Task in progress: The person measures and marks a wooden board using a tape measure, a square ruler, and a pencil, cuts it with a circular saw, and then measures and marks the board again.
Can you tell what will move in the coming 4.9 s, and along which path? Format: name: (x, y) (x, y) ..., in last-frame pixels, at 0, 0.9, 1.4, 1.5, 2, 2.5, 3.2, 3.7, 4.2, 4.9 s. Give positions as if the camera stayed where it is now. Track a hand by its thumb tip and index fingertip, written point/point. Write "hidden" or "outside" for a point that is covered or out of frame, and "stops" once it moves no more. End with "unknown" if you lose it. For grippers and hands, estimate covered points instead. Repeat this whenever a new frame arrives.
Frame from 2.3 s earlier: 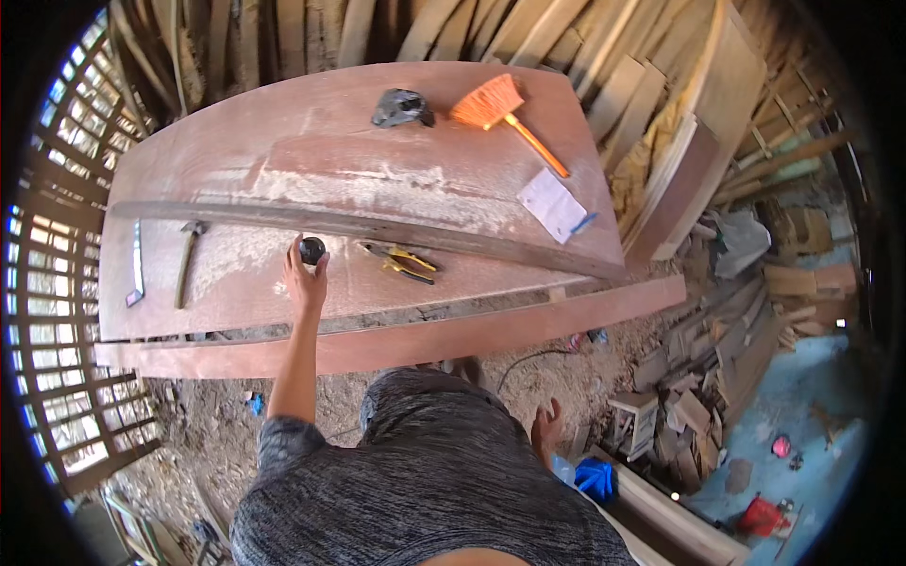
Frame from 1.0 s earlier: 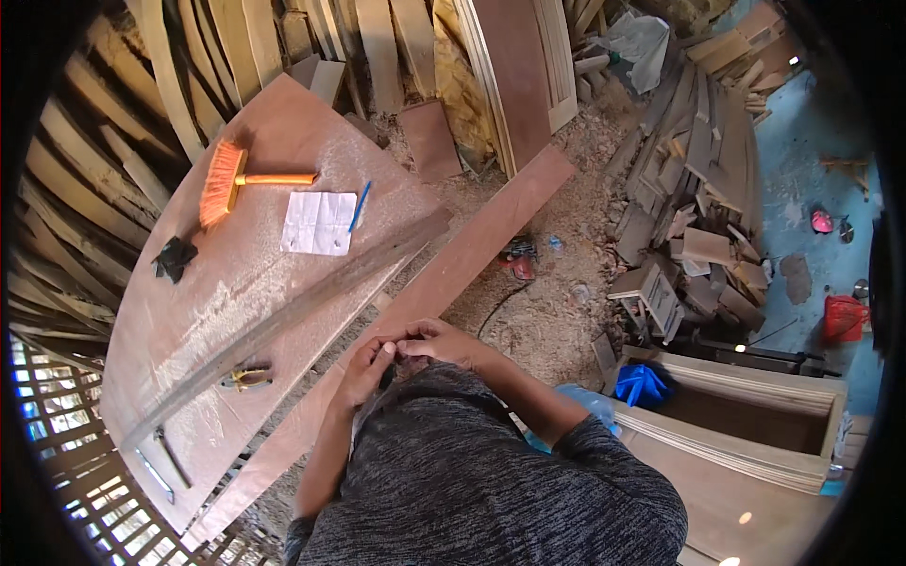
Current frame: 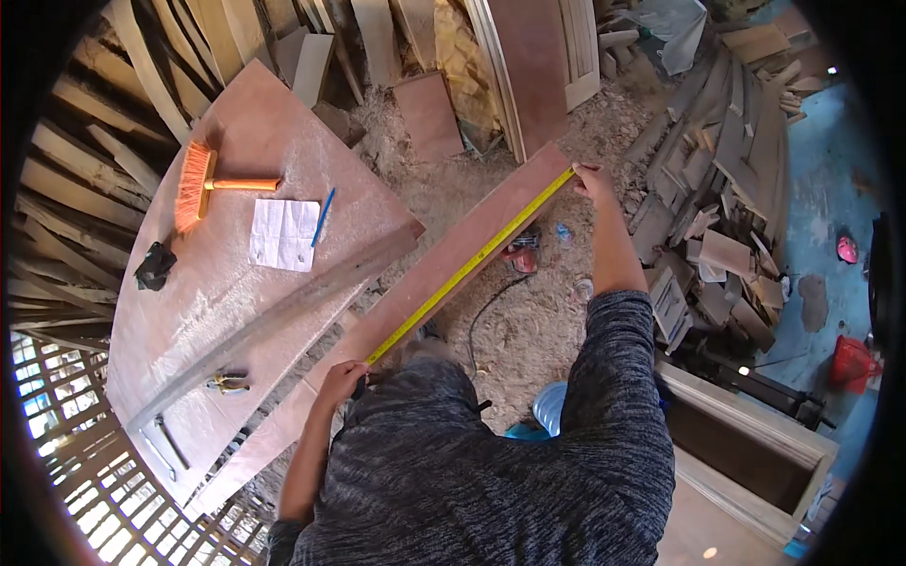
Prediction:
black tape measure with yellow blade: (355, 379) (342, 388) (319, 419) (314, 425) (301, 431) (297, 427) stops
blue pencil: (323, 218) (323, 218) (318, 218) (302, 216) (353, 350) (335, 370) (325, 382) (320, 391) stops
left hand: (364, 366)/(369, 373) (351, 380)/(350, 376) (325, 412)/(322, 413) (319, 419)/(316, 419) (304, 426)/(302, 428) stops
right hand: (573, 164)/(575, 166) (344, 213)/(330, 198) (331, 201)/(321, 198) (315, 207)/(307, 203) (338, 346)/(345, 342) (323, 385)/(323, 381) (316, 400)/(316, 394) (311, 406)/(314, 400) stops

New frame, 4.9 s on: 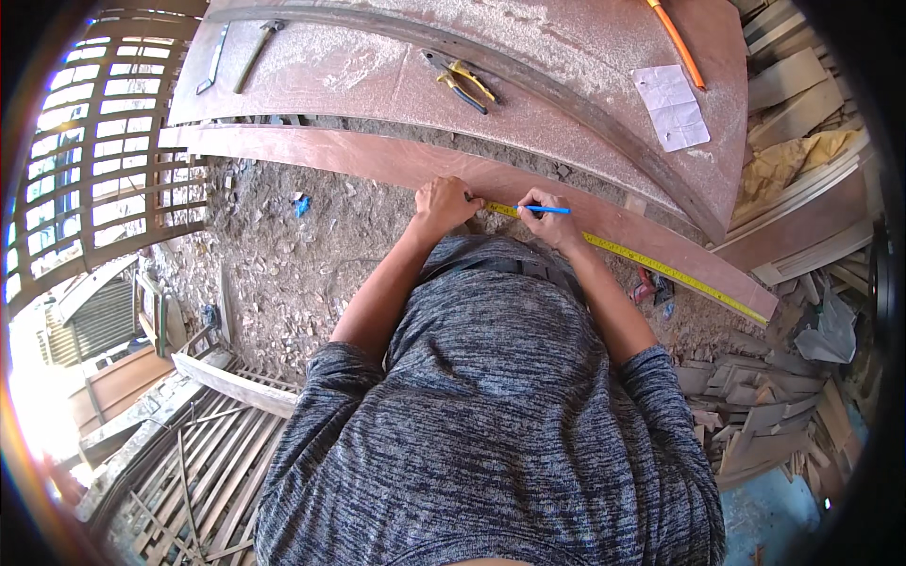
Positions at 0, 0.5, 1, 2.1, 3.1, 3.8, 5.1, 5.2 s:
black tape measure with yellow blade: (470, 198) (470, 198) (471, 198) (471, 197) (470, 198) (471, 197) (435, 193) (438, 189)
blue pencil: (545, 209) (546, 209) (546, 210) (546, 210) (546, 211) (547, 209) (678, 292) (680, 291)
left hand: (481, 203)/(468, 198) (482, 204)/(468, 198) (483, 204)/(467, 199) (483, 204)/(467, 197) (483, 202)/(469, 198) (484, 203)/(468, 198) (456, 194)/(441, 193) (459, 192)/(444, 191)
right hand: (520, 208)/(525, 208) (521, 209)/(526, 208) (521, 208)/(525, 207) (521, 207)/(524, 208) (520, 207)/(524, 207) (521, 207)/(525, 207) (681, 269)/(688, 278) (685, 268)/(691, 277)

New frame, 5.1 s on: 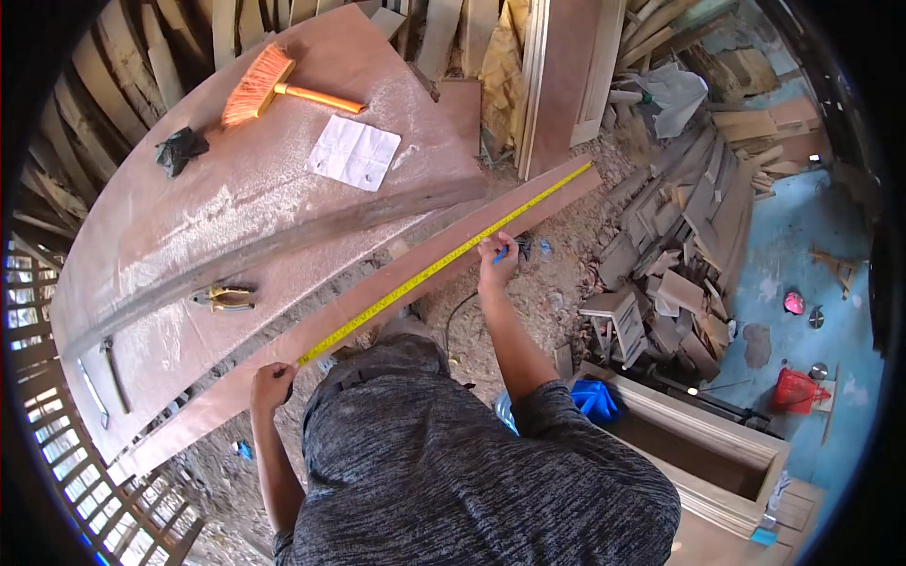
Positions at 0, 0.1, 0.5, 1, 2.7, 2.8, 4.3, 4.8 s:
black tape measure with yellow blade: (285, 378) (284, 374) (288, 370) (283, 367) (291, 332) stops
blue pencil: (500, 255) (501, 251) (506, 238) (513, 248) (335, 294) stops
left hand: (295, 367)/(289, 374) (295, 364)/(290, 371) (300, 358)/(294, 365) (295, 359)/(291, 364) (300, 330)/(291, 337) stops
right hand: (485, 238)/(499, 235) (487, 233)/(501, 231) (489, 222)/(502, 219) (486, 234)/(496, 228) (320, 310)/(323, 306) stops

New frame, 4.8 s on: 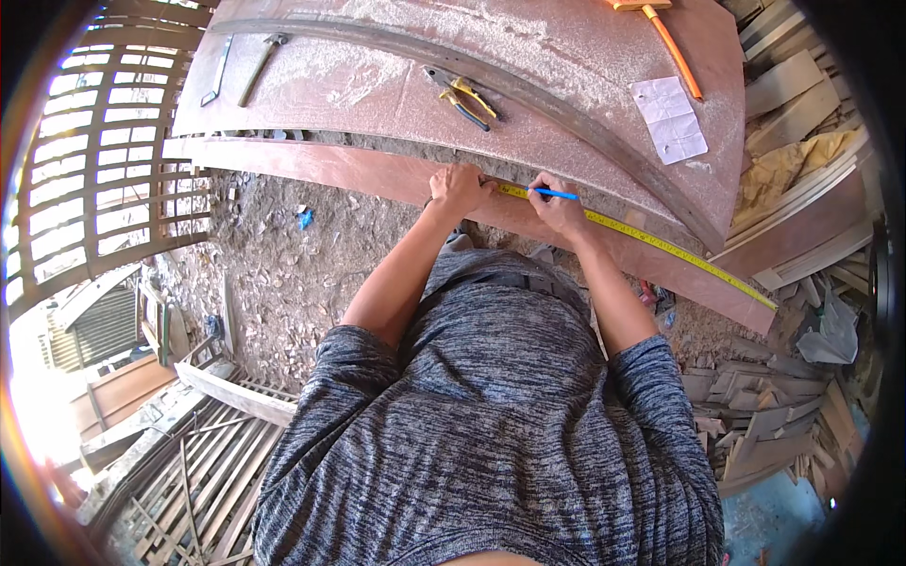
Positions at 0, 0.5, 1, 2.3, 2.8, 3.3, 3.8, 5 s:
black tape measure with yellow blade: (484, 180) (483, 180) (480, 191) (512, 236) (515, 230) (409, 190) (334, 177) (314, 69)
blue pencil: (553, 192) (554, 194) (646, 249) (645, 213) (568, 186) (457, 160) (495, 191) hidden
left hand: (495, 188)/(477, 183) (495, 189)/(478, 183) (497, 198)/(482, 192) (537, 217)/(540, 225) (524, 205)/(532, 210) (421, 163)/(434, 164) (337, 147)/(349, 148) (236, 98)/(234, 85)
right hand: (531, 189)/(534, 189) (531, 190)/(534, 191) (645, 217)/(639, 210) (627, 169)/(641, 182) (542, 166)/(556, 169) (437, 148)/(452, 147) (479, 172)/(495, 177) (395, 293)/(405, 295)

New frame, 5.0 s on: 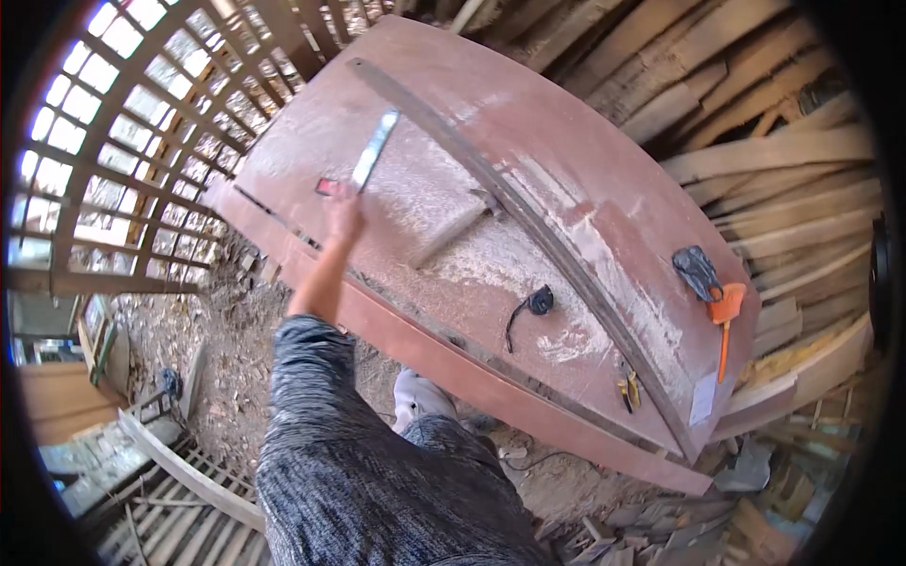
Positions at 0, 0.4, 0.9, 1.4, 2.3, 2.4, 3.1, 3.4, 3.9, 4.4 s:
blue pencil: hidden (521, 535) (512, 540) (586, 525) (591, 498) stops
steel square ruler with red handle: (367, 163) (364, 164) (371, 166) (553, 385) (628, 463) stops
left hand: (382, 210)/(385, 189) (337, 195)/(348, 177) (360, 213)/(363, 194) (522, 420)/(523, 398) (587, 485)/(602, 471) (588, 485)/(603, 471) (586, 474)/(625, 458) stops
right hand: (540, 510)/(547, 512) (520, 531)/(529, 534) (514, 535)/(522, 540) (593, 510)/(593, 503) (599, 481)/(593, 476) stops

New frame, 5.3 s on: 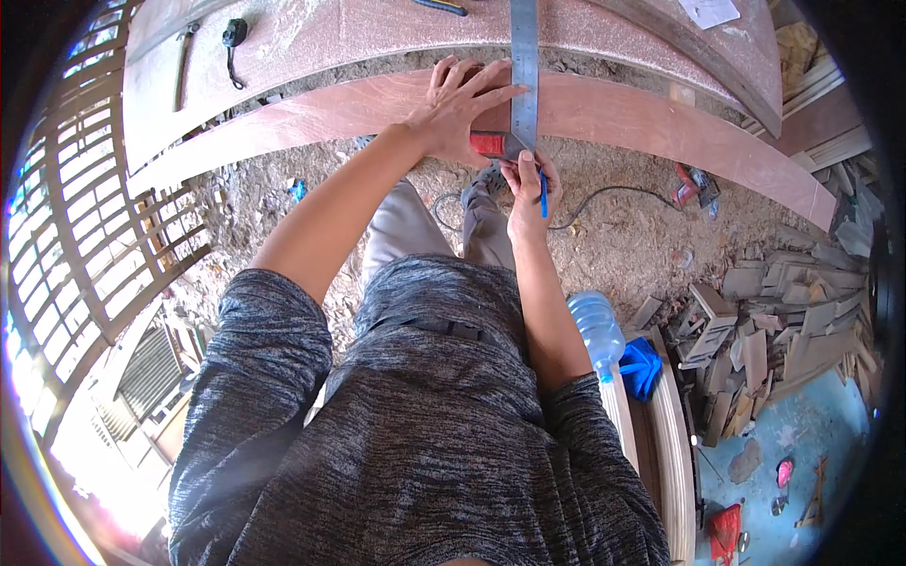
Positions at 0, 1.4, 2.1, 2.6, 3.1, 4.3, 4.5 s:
blue pencil: (544, 194) (563, 112) (559, 136) (563, 102) (581, 133) (563, 109) (570, 109)
right hand: (528, 151)/(523, 148) (544, 89)/(550, 88) (539, 120)/(546, 123) (545, 83)/(552, 83) (554, 117)/(559, 117) (546, 91)/(553, 89) (549, 92)/(555, 90)

